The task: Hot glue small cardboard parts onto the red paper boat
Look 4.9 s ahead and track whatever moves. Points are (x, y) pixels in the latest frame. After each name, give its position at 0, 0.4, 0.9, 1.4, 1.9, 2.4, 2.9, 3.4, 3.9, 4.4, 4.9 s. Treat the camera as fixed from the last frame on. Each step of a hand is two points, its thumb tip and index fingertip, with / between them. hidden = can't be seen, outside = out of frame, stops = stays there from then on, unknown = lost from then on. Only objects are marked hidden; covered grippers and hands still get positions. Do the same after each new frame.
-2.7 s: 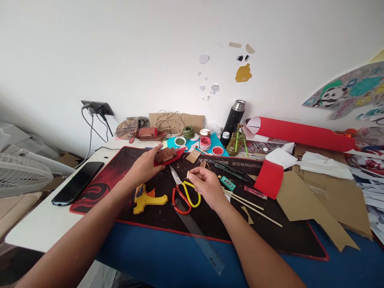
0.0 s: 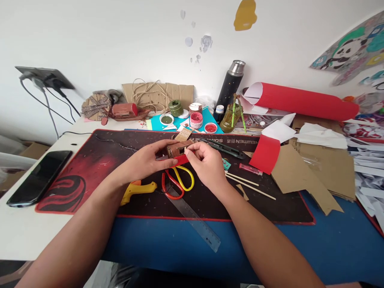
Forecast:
red paper boat with brown cabin: (178, 154) (178, 154) (178, 155) (179, 154) (178, 155) (178, 154) (180, 152) (179, 150) (179, 150) (179, 149) (179, 144)
left hand: (180, 160)/(182, 142) (181, 161)/(183, 143) (182, 161)/(183, 144) (182, 161)/(182, 144) (182, 161)/(183, 143) (182, 161)/(182, 142) (179, 158)/(181, 141) (178, 157)/(180, 138) (177, 157)/(181, 138) (177, 156)/(178, 136) (176, 152)/(176, 132)
right hand: (186, 150)/(187, 154) (187, 151)/(188, 155) (187, 151)/(188, 155) (187, 151)/(188, 155) (187, 152)/(188, 156) (187, 151)/(188, 155) (194, 146)/(194, 150) stops

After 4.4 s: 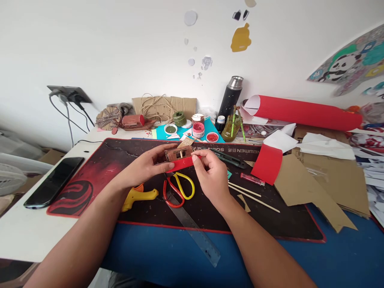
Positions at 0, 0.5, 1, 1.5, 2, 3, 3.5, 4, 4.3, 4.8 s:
red paper boat with brown cabin: (180, 158) (180, 153) (180, 152) (183, 154) (183, 154) (149, 137) (140, 140) stops
left hand: (178, 164)/(180, 145) (177, 160)/(178, 142) (176, 161)/(176, 141) (177, 163)/(181, 144) (178, 165)/(181, 145) (145, 147)/(141, 126) (137, 148)/(132, 132) (140, 151)/(133, 133) (141, 152)/(131, 132) (139, 152)/(127, 133)
right hand: (194, 156)/(192, 158) (194, 157)/(191, 157) (195, 153)/(194, 158) (193, 154)/(195, 163) (193, 154)/(195, 164) (197, 152)/(199, 162) (193, 155)/(197, 165) (191, 158)/(195, 166) stops

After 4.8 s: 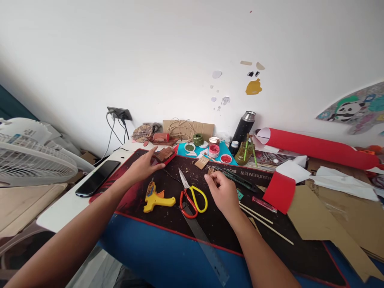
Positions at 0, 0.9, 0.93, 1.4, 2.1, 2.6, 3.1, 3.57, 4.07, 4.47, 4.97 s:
yellow hot glue gun: (155, 201) (155, 201) (155, 201) (166, 203) (166, 201) (147, 189) (147, 192) (134, 193) stops
left hand: (163, 163)/(157, 146) (143, 173)/(142, 168) (143, 175)/(142, 171) (160, 207)/(168, 192) (161, 201)/(164, 199) (142, 188)/(146, 188) (142, 192)/(146, 192) (168, 150)/(171, 150) unknown
right hand: (206, 175)/(209, 184) (206, 175)/(208, 183) (205, 176)/(208, 183) (204, 177)/(207, 185) (202, 178)/(206, 187) (201, 178)/(205, 187) (201, 179)/(205, 188) (200, 180)/(204, 188) (199, 181)/(202, 190) stops

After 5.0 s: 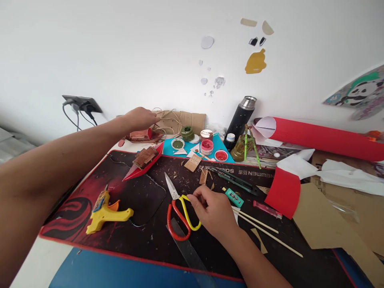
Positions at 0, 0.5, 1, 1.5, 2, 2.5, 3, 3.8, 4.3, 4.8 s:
left hand: (152, 124)/(156, 125) (147, 135)/(146, 135) (173, 183)/(174, 185) (173, 134)/(177, 137) (172, 134)/(176, 136) (177, 136)/(178, 135) (175, 135)/(175, 134) (179, 172)/(181, 174) (188, 146)/(185, 133) (193, 136)/(184, 122)

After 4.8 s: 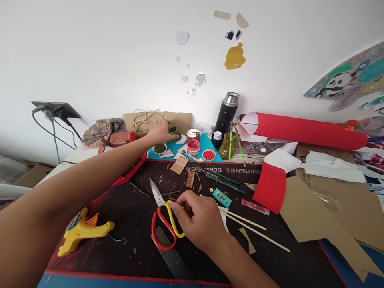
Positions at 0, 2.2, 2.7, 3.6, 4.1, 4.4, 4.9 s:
small green cardboard disc: hidden hidden hidden hidden (160, 132) (184, 176) (186, 181)
left hand: (180, 137)/(170, 122) (147, 141)/(155, 142) (146, 143)/(151, 144) (146, 133)/(150, 134) (157, 136)/(156, 136) (184, 182)/(179, 180) (190, 188)/(182, 187)
right hand: (172, 201)/(177, 210) (170, 201)/(179, 214) (169, 202)/(177, 214) (170, 205)/(176, 214) (177, 195)/(183, 205) (187, 183)/(190, 188) (186, 184)/(188, 188)

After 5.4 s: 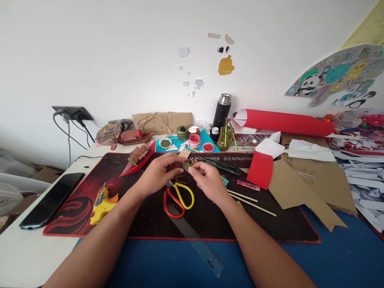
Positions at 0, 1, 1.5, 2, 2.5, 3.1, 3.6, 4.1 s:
left hand: (184, 169)/(188, 163) (177, 167)/(179, 162) (176, 177)/(176, 178) (179, 178)/(180, 181) (181, 180)/(181, 184) (175, 164)/(180, 162) (174, 157)/(172, 157) (173, 156)/(171, 154)
right hand: (187, 168)/(191, 174) (192, 162)/(194, 168) (192, 162)/(194, 168) (191, 163)/(193, 170) stops

